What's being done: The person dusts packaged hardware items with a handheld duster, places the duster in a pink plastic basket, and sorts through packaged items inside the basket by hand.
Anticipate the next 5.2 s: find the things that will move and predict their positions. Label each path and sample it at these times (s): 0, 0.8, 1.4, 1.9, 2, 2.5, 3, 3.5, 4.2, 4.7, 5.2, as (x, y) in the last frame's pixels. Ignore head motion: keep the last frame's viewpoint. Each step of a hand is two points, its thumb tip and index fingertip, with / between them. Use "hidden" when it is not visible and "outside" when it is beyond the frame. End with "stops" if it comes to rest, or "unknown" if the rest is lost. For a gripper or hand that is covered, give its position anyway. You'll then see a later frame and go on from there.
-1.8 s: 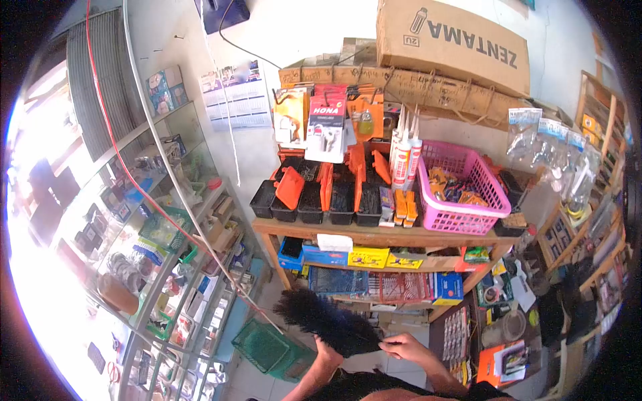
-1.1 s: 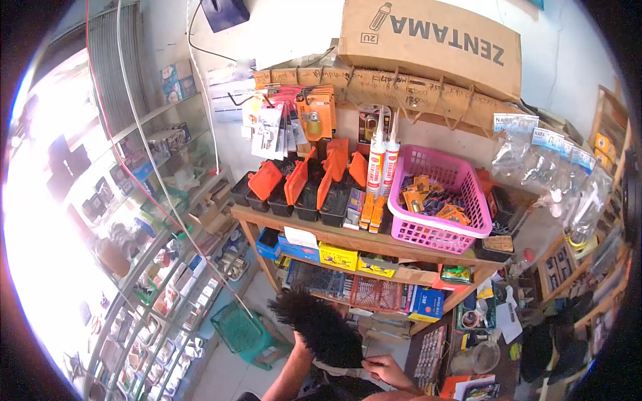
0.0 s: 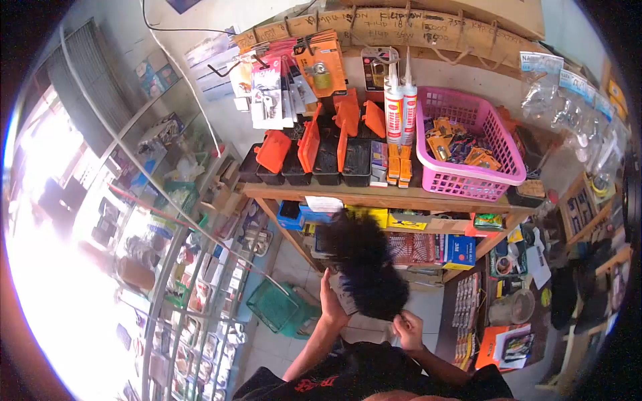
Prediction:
black feather duster with pink handle: (368, 271) (317, 261) (301, 272) (361, 265) (354, 279) (355, 293) (376, 285) (381, 290) (370, 269) (345, 262) (303, 280)
padlock in orange card pack: (341, 294) (265, 239) (270, 226) (311, 251) (313, 254) (324, 265) (334, 276) hidden hidden hidden hidden
left hand: (328, 271)/(350, 263) (257, 218)/(277, 209) (250, 227)/(270, 214) (295, 234)/(320, 219) (299, 243)/(325, 229) (297, 270)/(320, 255) (322, 263)/(347, 252) (344, 260)/(369, 250) (330, 240)/(354, 226) (298, 232)/(318, 219) (266, 256)/(282, 243)
right hand: (395, 316)/(399, 327) (335, 310)/(337, 321) (350, 300)/(355, 307) (401, 305)/(404, 316) (401, 312)/(407, 321) (407, 315)/(411, 322) (417, 322)/(421, 329) (424, 320)/(423, 324) (406, 310)/(408, 317) (388, 298)/(390, 307) (353, 302)/(362, 312)

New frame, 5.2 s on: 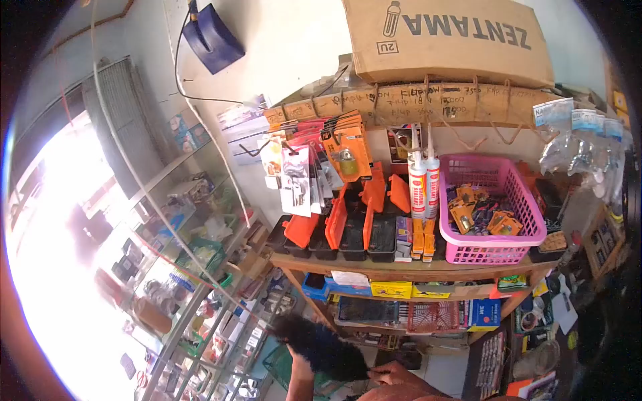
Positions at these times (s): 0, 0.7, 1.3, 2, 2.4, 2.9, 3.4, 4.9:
black feather duster with pink handle: (323, 351) (298, 325) (288, 319) (314, 324) (344, 331) (417, 277) (492, 200) (397, 256)
padlock in orange card pack: hidden hidden hidden hidden hidden (345, 323) (347, 321) (330, 166)
left hand: (288, 326)/(305, 316) (280, 297)/(297, 289) (261, 296)/(274, 290) (278, 300)/(292, 292) (328, 308)/(346, 298) (325, 307)/(348, 304) (337, 306)/(349, 304) (338, 246)/(309, 184)
right hand: (371, 372)/(379, 381) (339, 360)/(336, 355) (321, 356)/(319, 359) (351, 363)/(347, 358) (387, 363)/(382, 365) (456, 331)/(450, 324) (502, 211)/(502, 201) (337, 169)/(335, 166)

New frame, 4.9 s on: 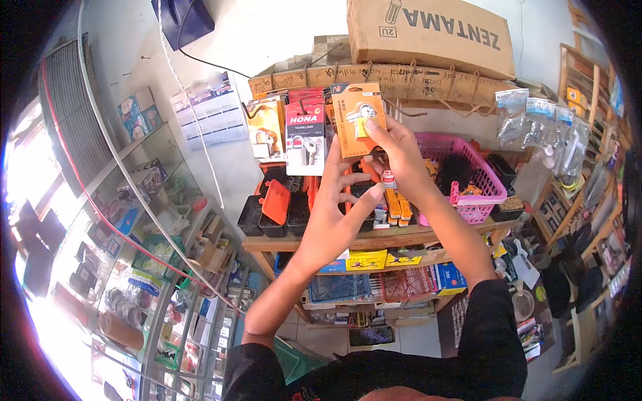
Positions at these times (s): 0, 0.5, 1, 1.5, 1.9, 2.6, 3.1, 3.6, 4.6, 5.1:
black feather duster with pink handle: (454, 174) (454, 174) (454, 174) (478, 165) (500, 155) (547, 148) (550, 145) (549, 146) (545, 168) (510, 180)
brass padlock in orange card pack: hidden hidden hidden hidden hidden (470, 195) (464, 191) (449, 162) (479, 168) (449, 264)
left hand: (380, 190)/(334, 138) (388, 205)/(348, 165) (361, 241)/(359, 214) (378, 258)/(382, 234) (428, 202)/(428, 192) (471, 195)/(462, 186) (463, 200)/(458, 181) (450, 171)/(447, 165) (479, 157)/(485, 164) (437, 244)/(460, 256)
right hand: (371, 121)/(357, 123) (354, 125)/(348, 132) (423, 176)/(424, 161) (482, 183)/(478, 177) (487, 174)/(482, 172) (512, 165)/(507, 159) (503, 166)/(505, 160) (511, 167)/(501, 161) (498, 174)/(491, 174) (500, 250)/(501, 238)

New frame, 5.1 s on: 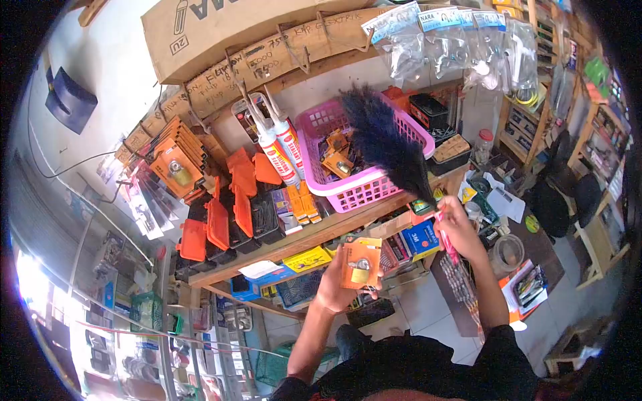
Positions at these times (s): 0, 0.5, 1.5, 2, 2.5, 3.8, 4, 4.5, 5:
black feather duster with pink handle: (388, 145) (390, 228) (388, 281) (400, 265) (402, 267) (301, 283) (283, 296) (247, 291) (237, 289)
brass padlock in orange card pack: (361, 265) (362, 272) (363, 289) (381, 289) (389, 298) (349, 326) (338, 323) (292, 324) (264, 335)
left hand: (337, 245)/(374, 251) (337, 253)/(372, 258) (354, 260)/(376, 261) (368, 260)/(394, 266) (378, 273)/(403, 291) (337, 338)/(351, 335) (327, 335)/(341, 339) (282, 329)/(300, 328) (265, 343)/(275, 348)
right hand: (438, 223)/(437, 205) (430, 285)/(427, 285) (429, 307)/(433, 314) (428, 313)/(438, 319) (431, 319)/(443, 322) (334, 349)/(332, 349) (321, 361)/(315, 361) (309, 358)/(315, 372) (297, 343)/(306, 362)

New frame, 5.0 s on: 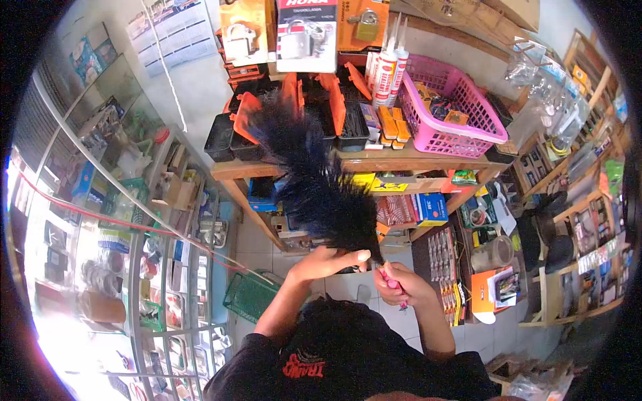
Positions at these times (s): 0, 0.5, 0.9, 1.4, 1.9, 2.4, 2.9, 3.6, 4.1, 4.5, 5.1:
black feather duster with pink handle: (321, 185) (284, 181) (269, 184) (292, 191) (298, 205) (289, 211) (301, 224) (296, 226) (294, 220) (289, 219) (301, 211)
brass padlock in orange card pack: (353, 247) (311, 255) (321, 246) (316, 255) (309, 263) (297, 266) (290, 257) (267, 244) (232, 201) (208, 172) (278, 161)
left hand: (368, 255)/(365, 265) (323, 251)/(332, 255) (318, 237)/(330, 248) (310, 222)/(332, 236) (305, 246)/(325, 242) (289, 239)/(302, 243) (283, 234)/(290, 251) (245, 230)/(268, 230) (216, 196)/(244, 179) (187, 180)/(220, 156) (243, 175)/(286, 165)
right hand: (389, 261)/(387, 286) (353, 259)/(348, 275) (343, 259)/(347, 258) (356, 271)/(356, 267) (347, 280)/(350, 264) (338, 283)/(340, 268) (348, 294)/(349, 280) (335, 300)/(339, 289) (323, 299)/(324, 291) (323, 296)/(324, 288) (337, 279)/(339, 274)

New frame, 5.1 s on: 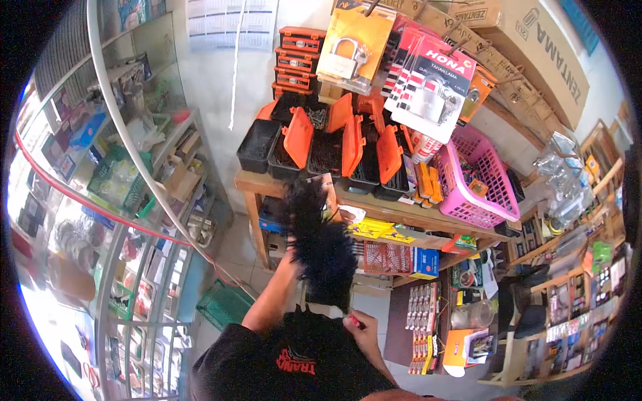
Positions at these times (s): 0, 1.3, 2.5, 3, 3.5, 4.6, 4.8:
black feather duster with pink handle: (321, 246) (315, 257) (286, 269) (279, 273) (306, 269) (363, 294) (384, 308)
brass padlock in orange card pack: (325, 195) hidden hidden (257, 223) (267, 244) hidden hidden
left hand: (284, 200)/(330, 201) (306, 236)/(325, 226) (271, 249)/(292, 243) (246, 235)/(269, 225) (262, 245)/(281, 233) (357, 325)/(377, 304) (381, 341)/(397, 319)
right hand: (344, 320)/(346, 315) (324, 336)/(324, 334) (331, 345)/(327, 348) (324, 341)/(322, 340) (334, 348)/(330, 352) (387, 355)/(388, 363) (396, 363)/(399, 374)

